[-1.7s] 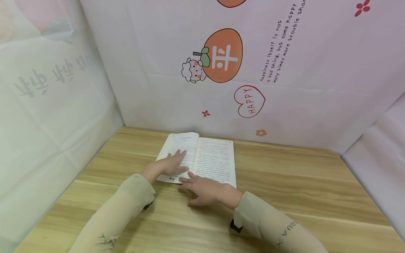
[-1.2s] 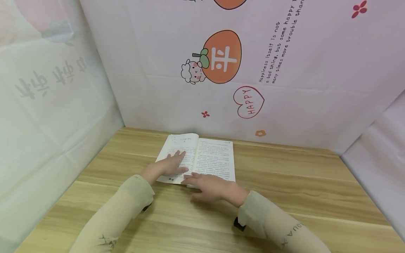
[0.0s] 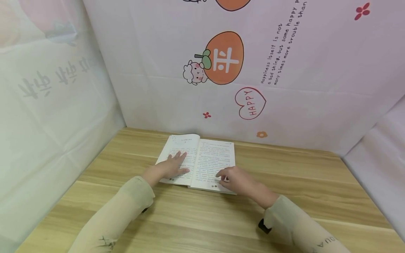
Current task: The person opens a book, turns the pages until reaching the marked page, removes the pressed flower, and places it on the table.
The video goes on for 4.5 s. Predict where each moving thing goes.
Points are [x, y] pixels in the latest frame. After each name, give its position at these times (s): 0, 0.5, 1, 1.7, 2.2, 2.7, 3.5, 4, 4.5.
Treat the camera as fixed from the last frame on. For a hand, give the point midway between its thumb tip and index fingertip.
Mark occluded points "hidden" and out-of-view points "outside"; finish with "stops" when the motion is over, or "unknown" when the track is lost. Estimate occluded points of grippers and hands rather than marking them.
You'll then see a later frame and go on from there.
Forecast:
right hand: [222, 181] [230, 191] [231, 189] [234, 187] [233, 179] [230, 171] [226, 161] [214, 157] [204, 163]

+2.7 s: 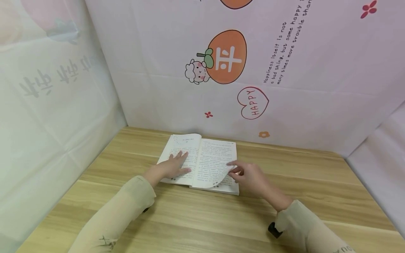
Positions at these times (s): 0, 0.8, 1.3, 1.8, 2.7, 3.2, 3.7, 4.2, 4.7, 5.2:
right hand: [232, 171] [228, 161] [216, 157] [206, 163] [196, 174] [190, 182] [189, 189] [188, 197] [193, 196] [205, 189]

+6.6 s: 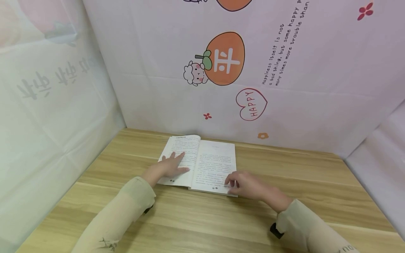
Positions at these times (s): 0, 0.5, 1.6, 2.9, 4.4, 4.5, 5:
right hand: [231, 190] [236, 193] [238, 188] [221, 166] [200, 173] [198, 175] [192, 181]

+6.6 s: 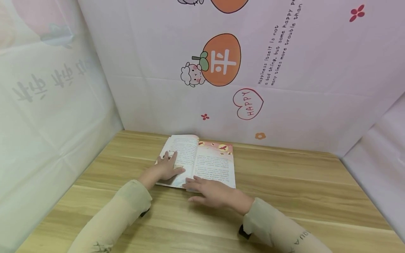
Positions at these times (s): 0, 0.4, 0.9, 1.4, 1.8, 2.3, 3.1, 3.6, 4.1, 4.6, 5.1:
right hand: [190, 193] [205, 187] [222, 187] [228, 192] [229, 191] [231, 190] [236, 179] [235, 173] [232, 170] [230, 163] [230, 160]

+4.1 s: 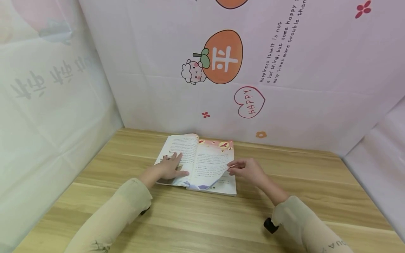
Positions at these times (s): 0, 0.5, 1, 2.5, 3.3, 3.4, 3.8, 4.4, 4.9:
right hand: [232, 169] [231, 162] [231, 158] [202, 176] [193, 182] [192, 182] [188, 185] [187, 191] [186, 195]

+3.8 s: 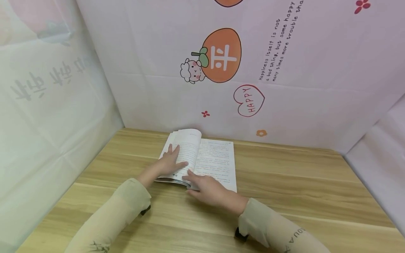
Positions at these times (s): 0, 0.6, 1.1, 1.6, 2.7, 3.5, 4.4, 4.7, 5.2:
left hand: [186, 154] [186, 156] [189, 160] stops
right hand: [188, 185] [187, 190] [186, 195] [188, 194] [221, 185] [232, 192] [234, 187] [236, 184] [236, 184]

